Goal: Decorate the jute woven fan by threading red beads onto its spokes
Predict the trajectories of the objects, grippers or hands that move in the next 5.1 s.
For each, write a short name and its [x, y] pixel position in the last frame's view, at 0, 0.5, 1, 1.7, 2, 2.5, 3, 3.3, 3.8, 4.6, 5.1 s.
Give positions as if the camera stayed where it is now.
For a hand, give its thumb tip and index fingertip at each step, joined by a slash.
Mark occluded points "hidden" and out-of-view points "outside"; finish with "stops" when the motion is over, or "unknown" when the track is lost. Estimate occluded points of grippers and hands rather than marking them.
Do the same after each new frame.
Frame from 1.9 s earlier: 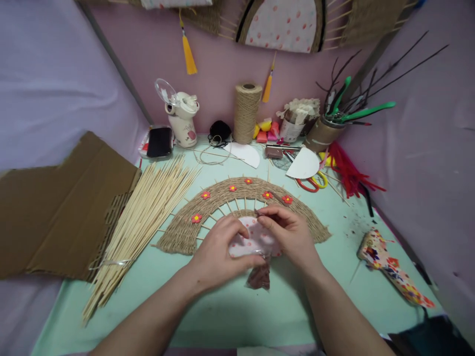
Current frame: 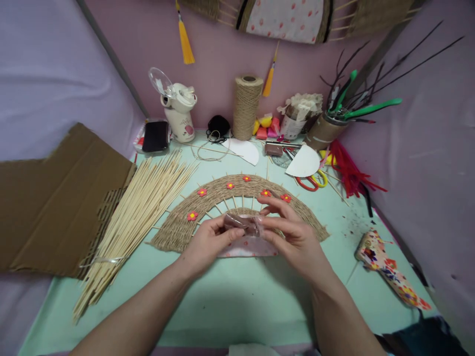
brown clay in clear plastic wrapper: [243, 225] [241, 223] [237, 223] [231, 218] [228, 215] [232, 216] [233, 219] [234, 220] [233, 222] [225, 219] [236, 242]
small piece of brown clay: hidden hidden hidden [263, 223] [267, 219] [256, 214] [255, 222] [256, 223] [253, 226] [269, 224] [259, 211]
left hand: [244, 231]/[246, 229] [242, 228]/[245, 225] [239, 228]/[242, 230] [236, 219]/[239, 222] [234, 216]/[237, 218] [234, 216]/[236, 220] [233, 214]/[235, 229] [234, 214]/[230, 235] [239, 220]/[234, 239] [232, 219]/[238, 230] [242, 233]/[234, 210]
right hand: [261, 229]/[251, 224] [258, 227]/[249, 224] [252, 234]/[246, 228] [271, 216]/[272, 218] [273, 214]/[275, 213] [256, 225]/[255, 215] [252, 228]/[249, 219] [251, 229]/[249, 220] [247, 231]/[244, 225] [269, 231]/[272, 234] [268, 216]/[259, 210]

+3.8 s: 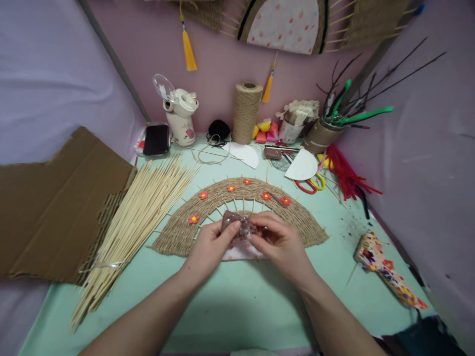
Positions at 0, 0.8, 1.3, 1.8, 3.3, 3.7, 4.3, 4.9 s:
brown clay in clear plastic wrapper: [237, 224] [229, 221] [241, 244] [245, 253] stops
small piece of brown clay: [256, 228] [271, 226] [262, 213] [238, 217] hidden hidden hidden [256, 216]
left hand: [242, 223]/[237, 241] [235, 221]/[240, 232] [245, 236]/[236, 212] [235, 204]/[240, 194] [214, 193]/[239, 181] [212, 194]/[249, 185] [197, 191]/[236, 181] [255, 212]/[249, 203]
right hand: [250, 234]/[247, 227] [271, 233]/[275, 236] [271, 218]/[262, 213] [242, 226]/[230, 212] [206, 252]/[227, 194] [210, 246]/[227, 192] [208, 272]/[203, 225] [255, 219]/[255, 195]

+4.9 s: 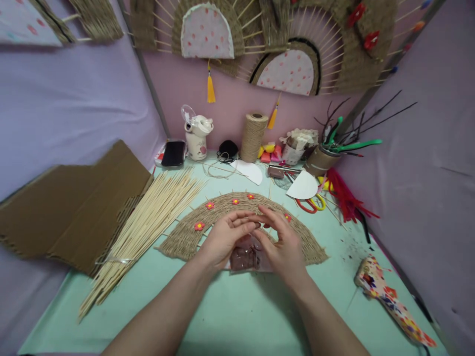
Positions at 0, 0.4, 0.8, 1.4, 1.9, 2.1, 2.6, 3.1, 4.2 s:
small piece of brown clay: [257, 225] [252, 228] [259, 228] [260, 234] [254, 231] [254, 228] [257, 234] [253, 235] [258, 227]
left hand: [256, 221]/[252, 214] [256, 220]/[250, 207] [261, 225]/[254, 215] [263, 229]/[256, 211] [257, 220]/[249, 209] [256, 219]/[247, 203] [254, 219]/[260, 217] [258, 222]/[248, 206] [259, 223]/[251, 209]
right hand: [256, 229]/[257, 207] [256, 229]/[245, 218] [260, 227]/[254, 227] [260, 236]/[252, 230] [255, 238]/[256, 209] [261, 231]/[258, 211] [262, 231]/[254, 229] [255, 237]/[253, 212] [259, 234]/[257, 212]

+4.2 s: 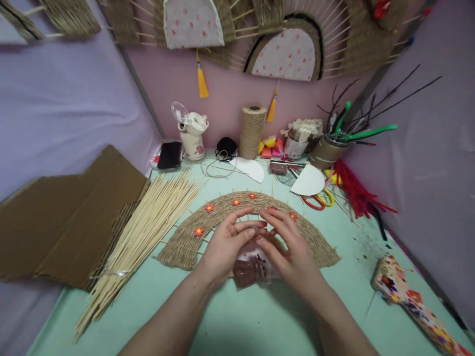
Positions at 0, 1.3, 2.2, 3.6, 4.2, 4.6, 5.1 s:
small piece of brown clay: [260, 231] [254, 235] [252, 236] [247, 225] [244, 226] [244, 228] hidden
left hand: [261, 228]/[252, 211] [261, 230]/[258, 217] [258, 224]/[252, 215] [252, 219]/[251, 212] [241, 213]/[249, 213] [230, 207]/[251, 206] [187, 200]/[232, 186]
right hand: [262, 239]/[258, 214] [257, 245]/[251, 232] [256, 244]/[249, 229] [254, 241]/[255, 223] [267, 232]/[262, 222] [258, 233]/[255, 206] [201, 272]/[220, 211]

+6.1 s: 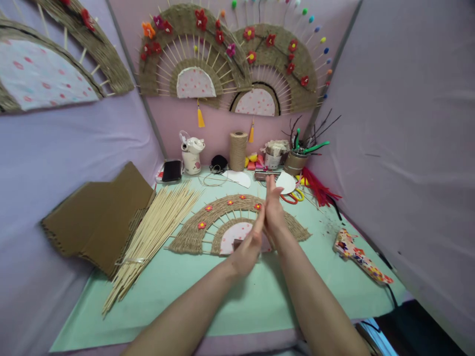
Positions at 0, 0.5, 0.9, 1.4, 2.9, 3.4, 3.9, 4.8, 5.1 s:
small piece of brown clay: hidden hidden hidden hidden hidden hidden [216, 217] [239, 210] [235, 212]
left hand: [257, 227]/[263, 205] [231, 207]/[244, 198] [182, 193]/[200, 176] [226, 203]/[260, 199] [206, 202]/[222, 186] [215, 204]/[233, 190] [194, 199]/[217, 188] [237, 209]/[230, 195] [236, 206]/[228, 193]
right hand: [272, 190]/[276, 174] [254, 213]/[260, 183] [189, 286]/[214, 216] [238, 200]/[249, 175] [217, 236]/[226, 199] [228, 229]/[237, 193] [210, 249]/[225, 203] [242, 211]/[247, 185] [237, 209]/[237, 201]

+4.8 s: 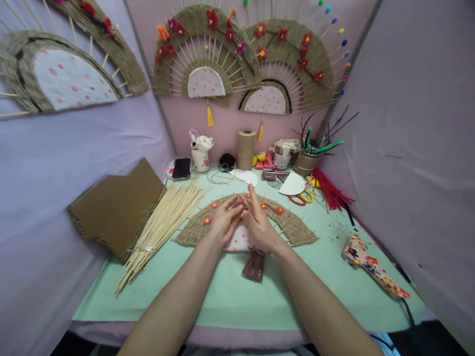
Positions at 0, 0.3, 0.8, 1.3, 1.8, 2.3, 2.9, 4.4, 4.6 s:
small piece of brown clay: [243, 208] [239, 209] [243, 205] [244, 203] [243, 203] [245, 203] [253, 189] [252, 199] [253, 200]
left hand: [241, 206]/[236, 193] [240, 203]/[233, 191] [242, 202]/[238, 196] [239, 202]/[237, 197] [238, 198]/[237, 206] [243, 201]/[237, 203] [250, 187]/[245, 185] [241, 196]/[244, 196] [242, 198]/[245, 197]
right hand: [245, 209]/[252, 183] [241, 207]/[242, 199] [247, 205]/[242, 204] [253, 200]/[247, 203] [248, 205]/[246, 205] [250, 203]/[247, 204] [261, 194]/[254, 190] [262, 203]/[259, 203] [258, 203]/[259, 204]

